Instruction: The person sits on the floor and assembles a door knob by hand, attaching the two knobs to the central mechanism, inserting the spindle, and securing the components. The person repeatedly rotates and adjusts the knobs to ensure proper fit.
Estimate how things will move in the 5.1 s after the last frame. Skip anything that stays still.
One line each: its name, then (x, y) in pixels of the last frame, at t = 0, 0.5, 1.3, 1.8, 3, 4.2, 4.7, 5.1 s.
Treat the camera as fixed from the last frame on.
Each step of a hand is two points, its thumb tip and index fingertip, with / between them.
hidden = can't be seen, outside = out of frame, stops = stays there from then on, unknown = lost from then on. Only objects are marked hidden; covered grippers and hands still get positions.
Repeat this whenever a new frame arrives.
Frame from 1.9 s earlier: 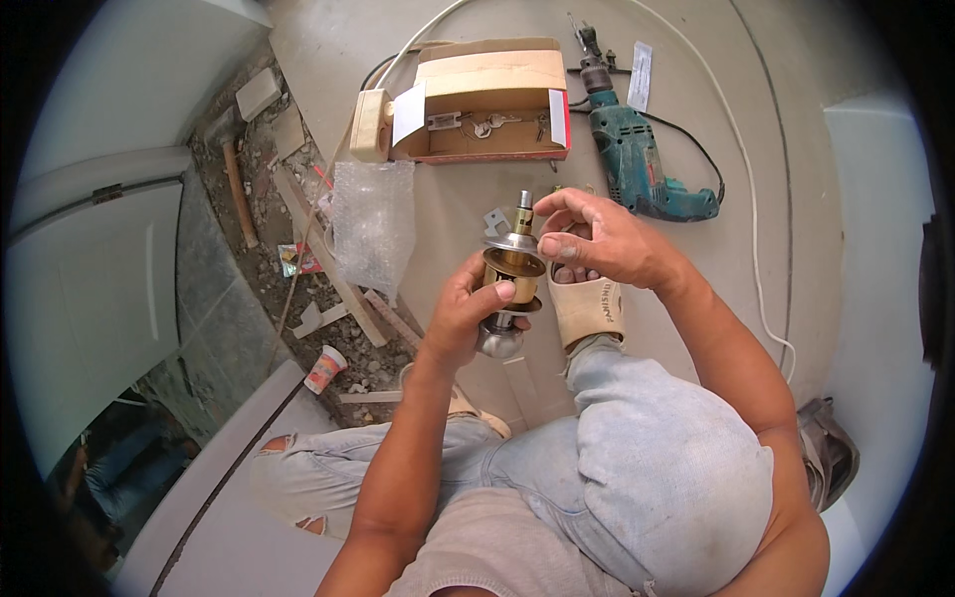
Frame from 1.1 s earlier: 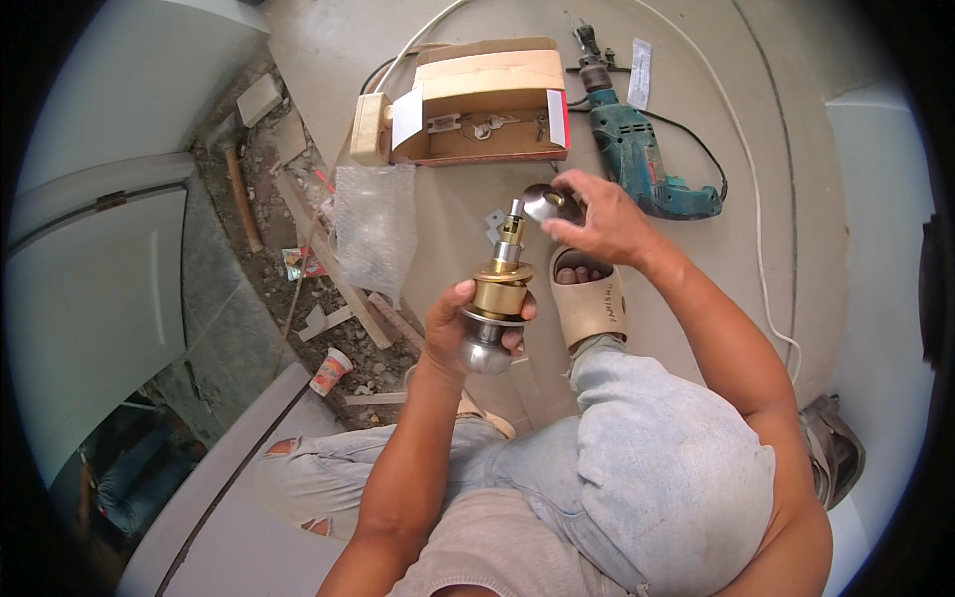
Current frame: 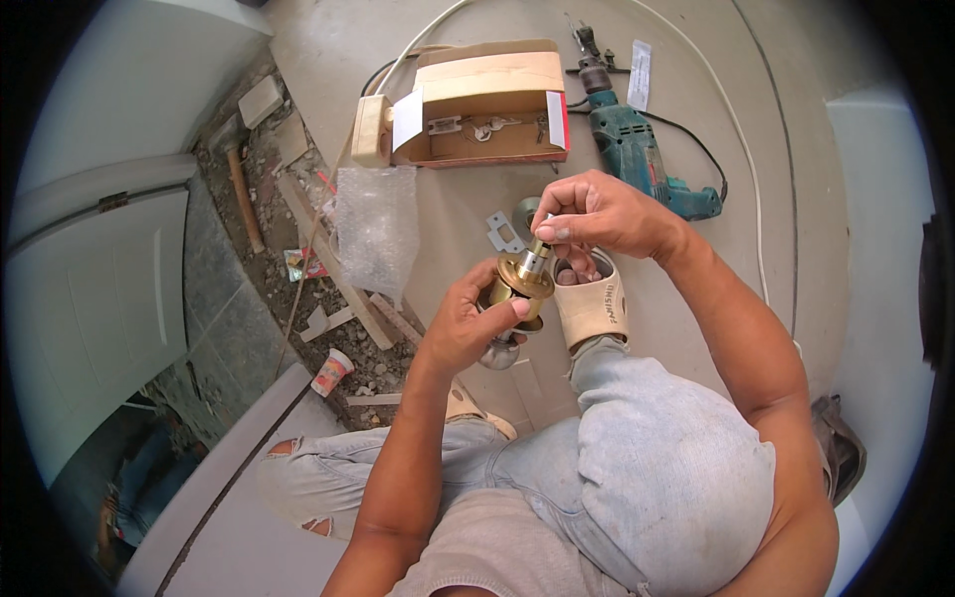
door knob with brass lock body and spindle: (518, 294) (519, 291) (520, 293) (510, 280) (474, 258) (452, 235) (448, 228) (454, 226)
brass mounting ring: (525, 275) (526, 272) (526, 271) (521, 259) (553, 189) (533, 175) stops
left hand: (528, 305)/(526, 270) (528, 298)/(529, 270) (528, 296)/(531, 269) (545, 314)/(515, 251) (431, 241)/(497, 232) (403, 234)/(442, 209) (411, 232)/(443, 208) (432, 233)/(435, 206)
right hand: (541, 232)/(544, 238) (537, 234)/(539, 241) (531, 221)/(532, 230) (533, 287)/(517, 231) (566, 187)/(570, 171) (474, 282)/(490, 215) (481, 275)/(507, 228) (491, 243)/(499, 242)

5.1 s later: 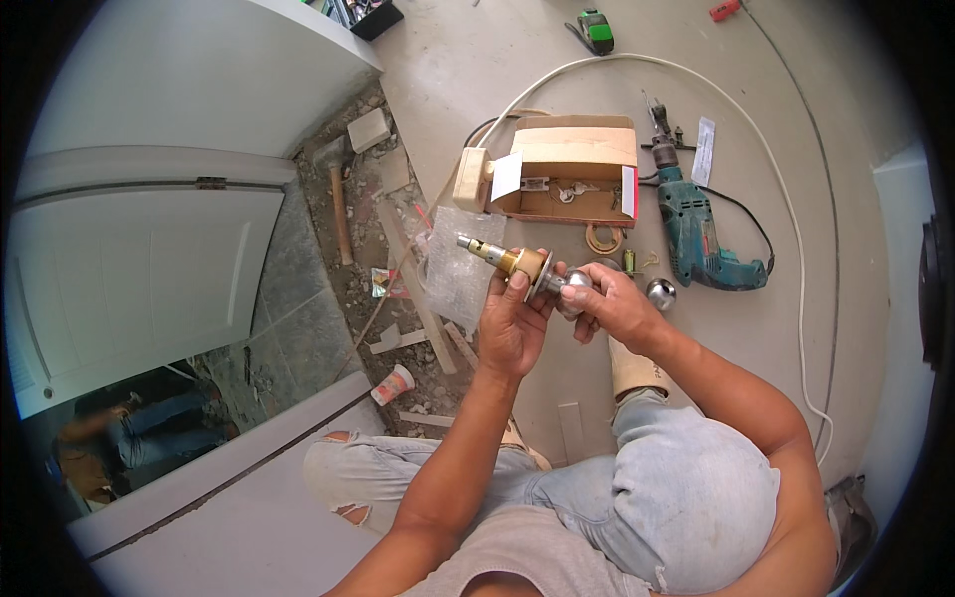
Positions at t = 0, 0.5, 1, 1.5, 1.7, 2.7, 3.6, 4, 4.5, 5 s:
door knob with brass lock body and spindle: (534, 272) (535, 273) (534, 275) (444, 352) (402, 342) (379, 302) (411, 268) (387, 279) (387, 289) (425, 315)
left hand: (515, 275)/(520, 252) (527, 271)/(527, 257) (523, 276)/(527, 258) (445, 367)/(429, 322) (393, 356)/(380, 317) (343, 305)/(378, 272) (367, 297)/(388, 238) (352, 323)/(355, 250) (376, 361)/(346, 266) (453, 398)/(358, 291)
right hand: (563, 290)/(569, 291) (558, 314)/(579, 272) (585, 309)/(588, 297) (679, 385)/(686, 382) (702, 416)/(706, 418) (751, 450)/(753, 452) (474, 356)/(464, 252) (446, 353)/(448, 266) (446, 348)/(439, 271) (463, 337)/(441, 281)

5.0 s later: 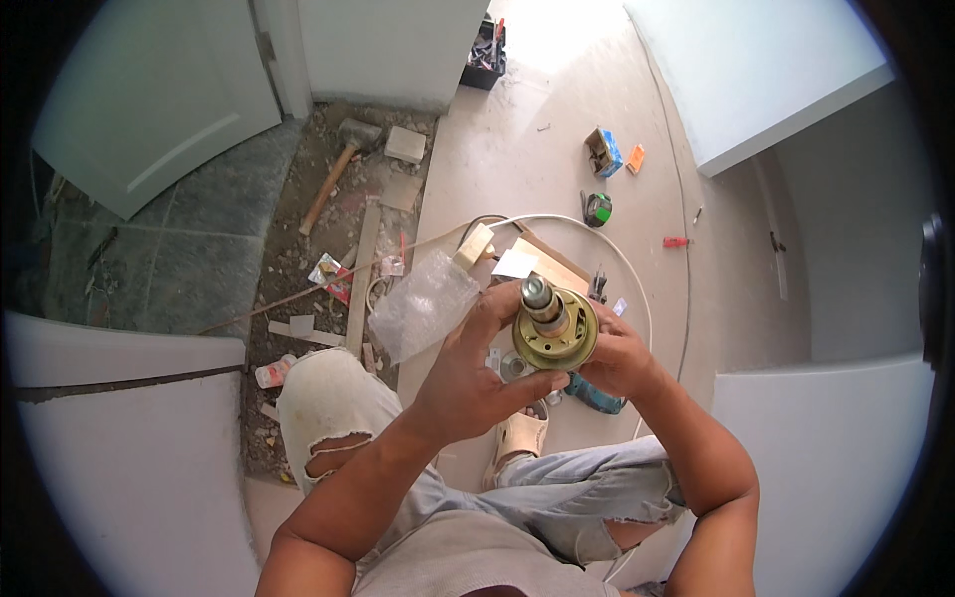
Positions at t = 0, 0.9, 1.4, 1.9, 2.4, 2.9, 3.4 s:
door knob with brass lock body and spindle: (552, 325) (577, 273) (603, 297) (599, 325) (525, 315) (513, 294) (508, 291)
left hand: (559, 381)/(536, 287) (485, 573)/(478, 550) (575, 570)/(499, 555) (531, 400)/(508, 366) (521, 359)/(501, 285) (479, 294)/(505, 275) (479, 292)/(503, 272)
right hand: (564, 348)/(536, 311) (598, 306)/(573, 286) (617, 325)/(583, 305) (615, 322)/(564, 306) (564, 341)/(558, 295) (539, 366)/(576, 280) (554, 346)/(565, 273)

